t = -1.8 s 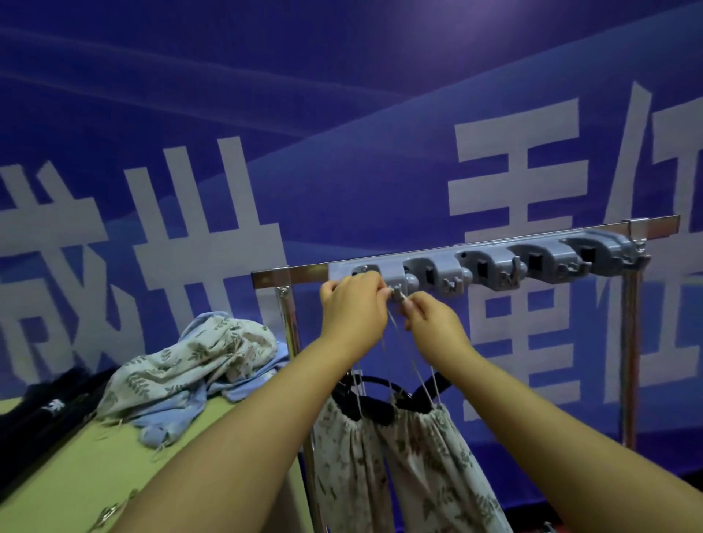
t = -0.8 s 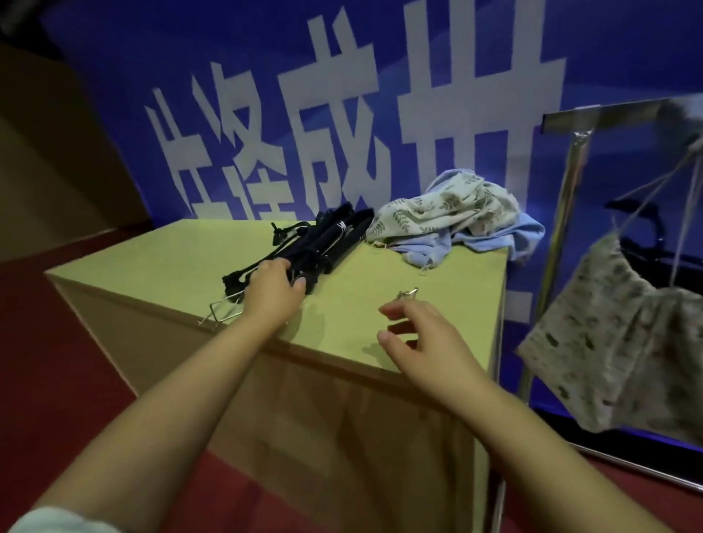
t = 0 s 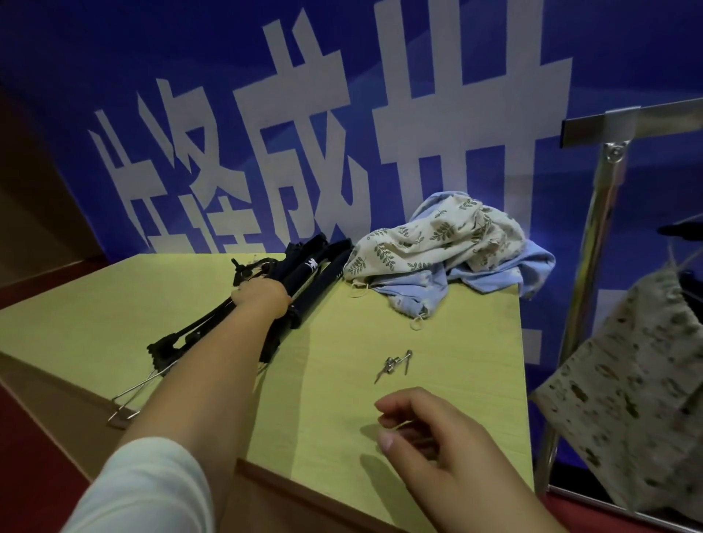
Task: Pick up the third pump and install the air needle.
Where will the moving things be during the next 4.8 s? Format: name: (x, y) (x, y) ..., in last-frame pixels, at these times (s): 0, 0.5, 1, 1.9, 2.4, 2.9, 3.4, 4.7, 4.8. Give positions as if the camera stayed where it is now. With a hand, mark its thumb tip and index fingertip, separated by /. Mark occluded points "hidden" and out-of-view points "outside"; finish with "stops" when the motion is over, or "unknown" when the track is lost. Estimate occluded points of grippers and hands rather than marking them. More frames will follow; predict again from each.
black bicycle pump with white logo: (277, 284) (252, 210) (220, 142) (355, 224) (347, 175) (389, 98) (401, 87) (399, 169) (420, 142)
black bicycle pump with white logo: (302, 302) (302, 302) (302, 302) (239, 326) (222, 304) (212, 261) (202, 263) (329, 230) (340, 202)
left hand: (287, 296)/(262, 293) (254, 222)/(223, 227) (205, 135)/(214, 157) (250, 304)/(232, 312) (231, 302)/(223, 307) (219, 262)/(226, 270) (207, 252)/(216, 267) (326, 257)/(321, 233) (352, 294)/(330, 232)
right hand: (374, 428)/(368, 412) (388, 430)/(382, 416) (329, 364)/(340, 334) (285, 273)/(299, 259) (298, 240)/(308, 216) (327, 155)/(336, 128) (335, 143)/(346, 113) (263, 251)/(316, 215) (284, 242)/(310, 220)

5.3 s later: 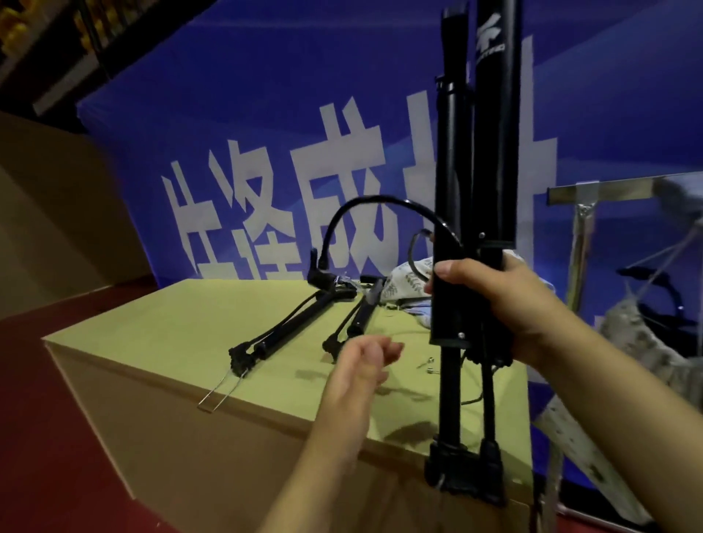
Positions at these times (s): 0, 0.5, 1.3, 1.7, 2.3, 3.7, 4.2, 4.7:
black bicycle pump with white logo: (497, 181) (400, 170) (523, 150) (561, 151) (624, 216) hidden hidden hidden
black bicycle pump with white logo: (451, 258) (373, 239) (331, 303) (334, 321) (335, 332) stops
left hand: (388, 344)/(399, 333) (404, 304)/(391, 279) (326, 328)/(313, 314) (317, 352)/(314, 322) (408, 267)/(464, 273) unknown
right hand: (429, 266)/(428, 267) (368, 235)/(374, 228) (488, 181)/(486, 166) (521, 198)/(508, 180) (573, 278)/(548, 243) unknown

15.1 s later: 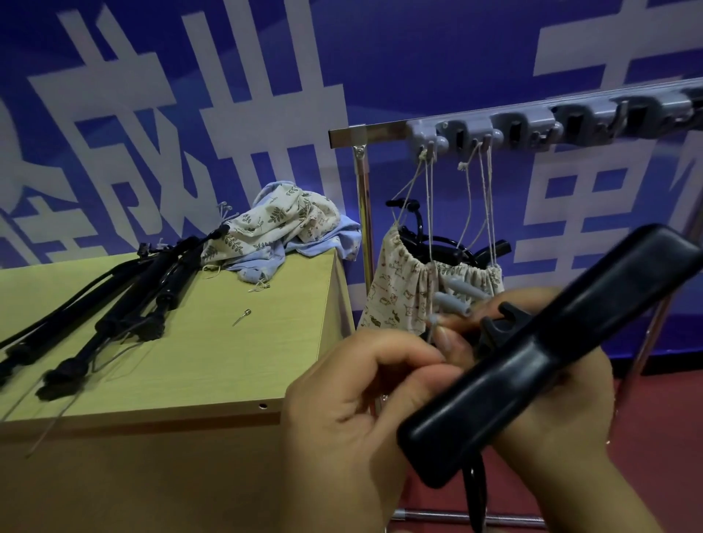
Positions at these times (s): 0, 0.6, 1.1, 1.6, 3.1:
black bicycle pump with white logo: hidden hidden (431, 359) (437, 370) (439, 404)
small metal air needle: hidden hidden hidden (433, 226) (521, 184)

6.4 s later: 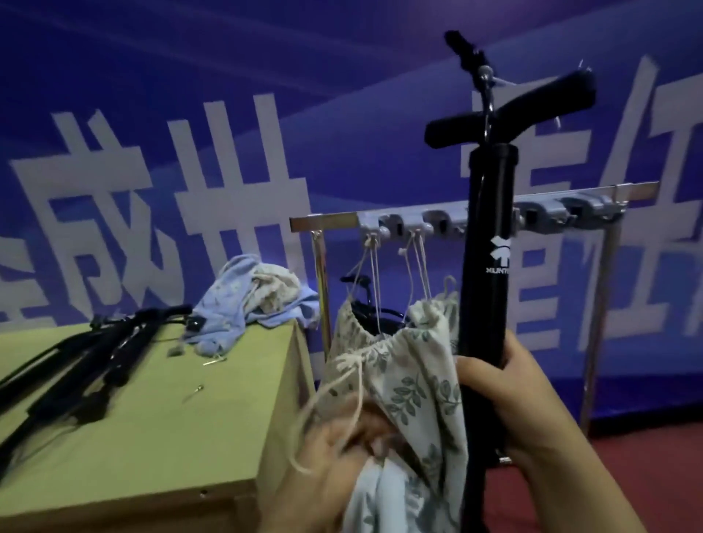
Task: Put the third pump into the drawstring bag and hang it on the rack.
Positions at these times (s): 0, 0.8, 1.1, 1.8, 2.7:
black bicycle pump with white logo: (485, 319) (438, 355) (453, 316) (418, 255) (499, 293)
white drawstring bag with green leaf print: (401, 412) (410, 483) (381, 483) (427, 496) (372, 474)
left hand: (361, 400)/(400, 406) (399, 395)/(396, 395) (340, 401)/(340, 401) (371, 385)/(381, 380) (350, 383)/(340, 398)
right hand: (433, 372)/(437, 334) (411, 412)/(414, 360) (415, 346)/(432, 324) (383, 297)/(400, 278) (425, 321)/(455, 311)

